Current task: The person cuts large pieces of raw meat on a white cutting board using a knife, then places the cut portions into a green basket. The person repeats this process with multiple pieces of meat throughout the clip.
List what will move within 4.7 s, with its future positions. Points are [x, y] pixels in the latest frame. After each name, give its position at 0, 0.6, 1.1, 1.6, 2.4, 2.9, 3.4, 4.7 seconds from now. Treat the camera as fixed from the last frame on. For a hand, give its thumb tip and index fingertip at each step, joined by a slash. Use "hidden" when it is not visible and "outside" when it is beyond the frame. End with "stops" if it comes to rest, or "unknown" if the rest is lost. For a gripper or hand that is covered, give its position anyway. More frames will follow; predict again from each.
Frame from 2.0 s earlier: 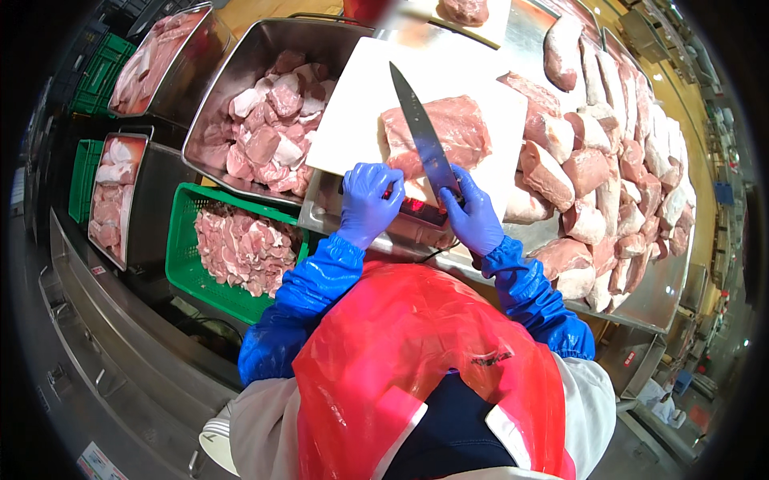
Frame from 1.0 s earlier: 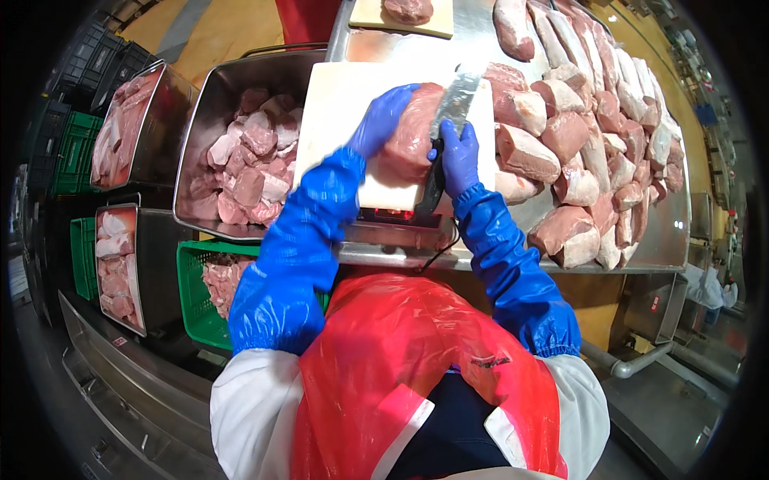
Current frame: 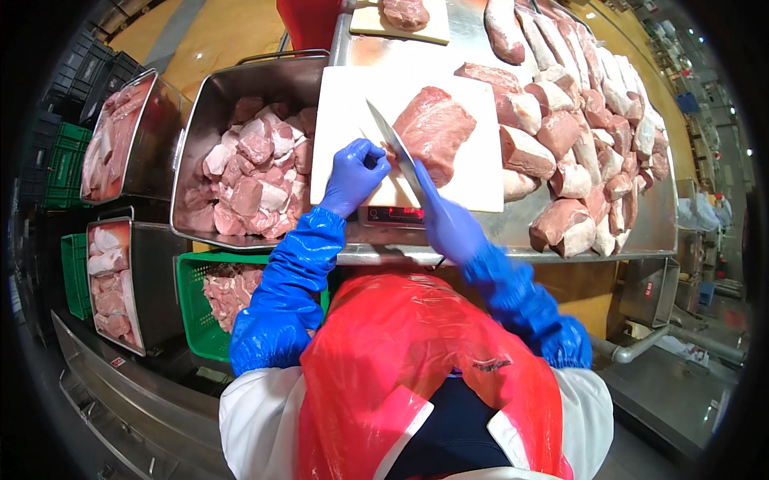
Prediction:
large black-handled knife: [402, 158] [416, 193] [494, 99] [431, 172] [393, 147] [392, 158] [470, 94] [440, 140]
short pork loin piece: [433, 134] [433, 134] [433, 136] [428, 135] [428, 135] [428, 135] [418, 132] [392, 146]
small meat scrap: hidden hidden hidden hidden [383, 180] [265, 233] hidden hidden
left hand: [385, 159]/[381, 157] [383, 156]/[374, 156] [314, 227]/[293, 203] [370, 154]/[367, 149] [385, 189]/[382, 188] [278, 230]/[269, 223] [399, 114]/[385, 98] [423, 156]/[418, 141]
right hand: [435, 212]/[428, 165] [447, 250]/[431, 194] [483, 116]/[482, 104] [462, 212]/[460, 179] [434, 209]/[428, 169] [427, 209]/[411, 159] [464, 93]/[467, 83] [458, 185]/[453, 139]

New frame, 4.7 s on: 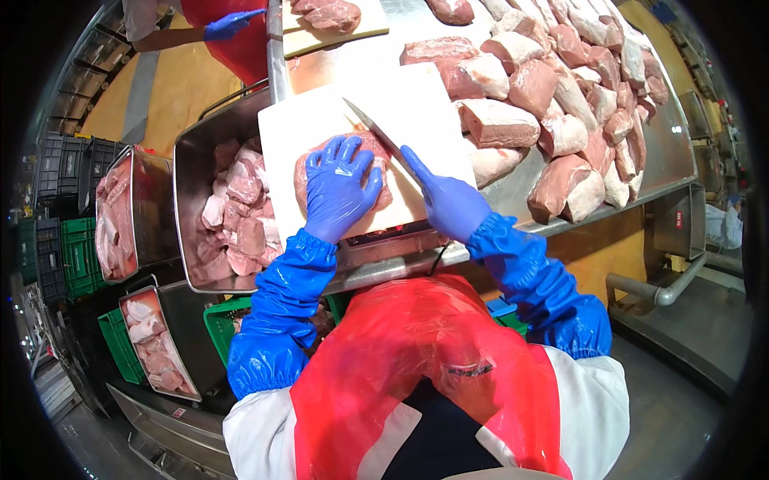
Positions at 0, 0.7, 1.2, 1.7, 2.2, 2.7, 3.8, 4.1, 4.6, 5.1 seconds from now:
large black-handled knife: [390, 148] [465, 133] [372, 181] [287, 113] [547, 165] [465, 88] [367, 176] [461, 188] [398, 167] [421, 219]
short pork loin piece: [345, 172] [347, 183] [337, 191] [233, 199] hidden hidden hidden hidden hidden hidden
long pork loin piece: [499, 124] [499, 124] [499, 124] [499, 124] [506, 122] [424, 129] [385, 143] stops
thin strip of meat trimming: hidden hidden hidden hidden hidden hidden hidden [387, 198] [366, 199] [341, 195]
left hand: [377, 172]/[369, 158] [371, 156]/[359, 139] [257, 259]/[268, 251] [253, 205]/[229, 199] [506, 142]/[509, 108] [396, 131]/[397, 106] [330, 233]/[329, 226] [372, 236]/[365, 230] [370, 198]/[364, 193] [327, 200]/[323, 204]
right hand: [425, 189]/[405, 142] [474, 152]/[461, 124] [420, 213]/[407, 181] [305, 139]/[312, 136] [538, 180]/[537, 180] [468, 128]/[456, 114] [424, 198]/[404, 173] [507, 190]/[479, 171] [445, 203]/[427, 165] [484, 248]/[442, 221]

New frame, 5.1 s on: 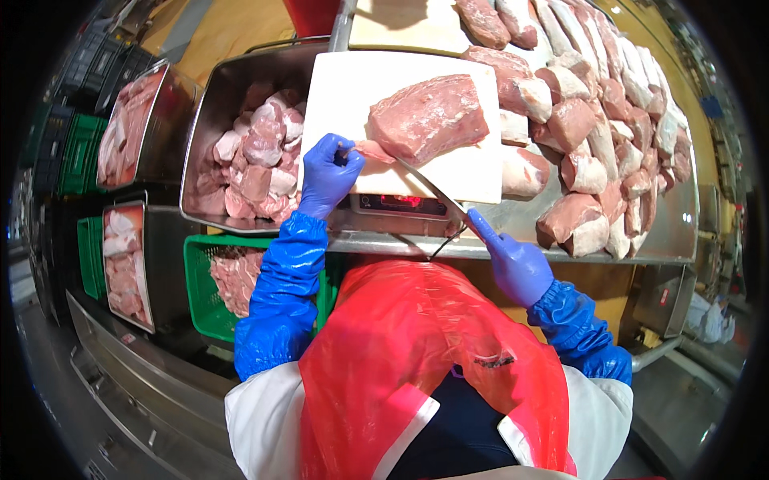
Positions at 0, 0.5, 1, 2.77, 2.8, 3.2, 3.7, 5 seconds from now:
large black-handled knife: [442, 198] [420, 189] [395, 154] [387, 107] [384, 116] [476, 210] [557, 170] [505, 123]
long pork loin piece: [429, 119] [429, 119] [429, 119] [429, 119] [429, 119] [429, 119] [432, 120] [416, 146]
thin strip of meat trimming: [373, 151] [360, 124] [360, 131] hidden hidden hidden hidden hidden
left hand: [357, 153]/[351, 155] [334, 99]/[330, 101] [342, 123]/[337, 120] [376, 159]/[374, 156] [378, 159]/[375, 156] [275, 204]/[272, 198] [464, 84]/[457, 73] [387, 127]/[376, 103]
right hand: [492, 245]/[462, 205] [455, 258]/[437, 203] [429, 229]/[416, 169] [426, 189]/[419, 131] [422, 186]/[414, 132] [514, 256]/[504, 213] [537, 213]/[565, 181] [488, 149]/[505, 134]

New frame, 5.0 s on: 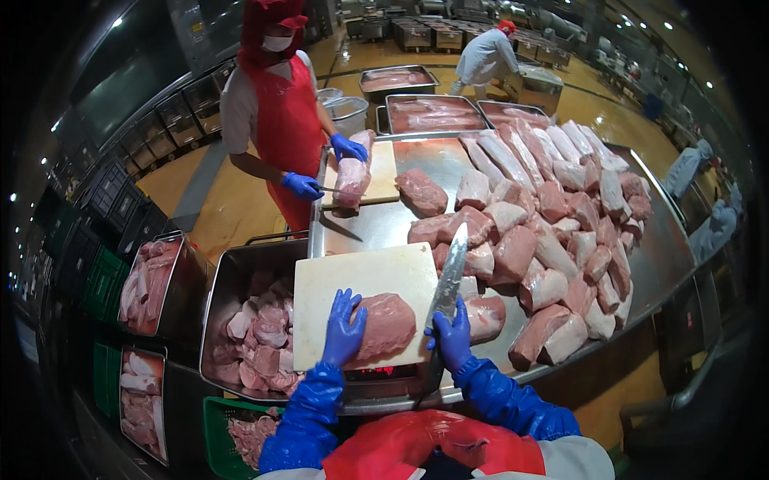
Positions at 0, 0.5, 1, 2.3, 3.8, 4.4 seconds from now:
large black-handled knife: [447, 288] [432, 278] [461, 302] [403, 336] [554, 259] [504, 322]
black-handled honing steel: hidden hidden hidden hidden [513, 384] [551, 331]
left hand: [357, 316]/[346, 298] [369, 357]/[359, 325] [353, 374]/[335, 354] [340, 371]/[328, 358] [512, 359]/[519, 345] [587, 371]/[580, 371]
right hand: [436, 315]/[451, 296] [421, 302]/[439, 283] [464, 337]/[462, 338] [431, 376]/[436, 375] [542, 297]/[537, 308] [564, 312]/[562, 309]

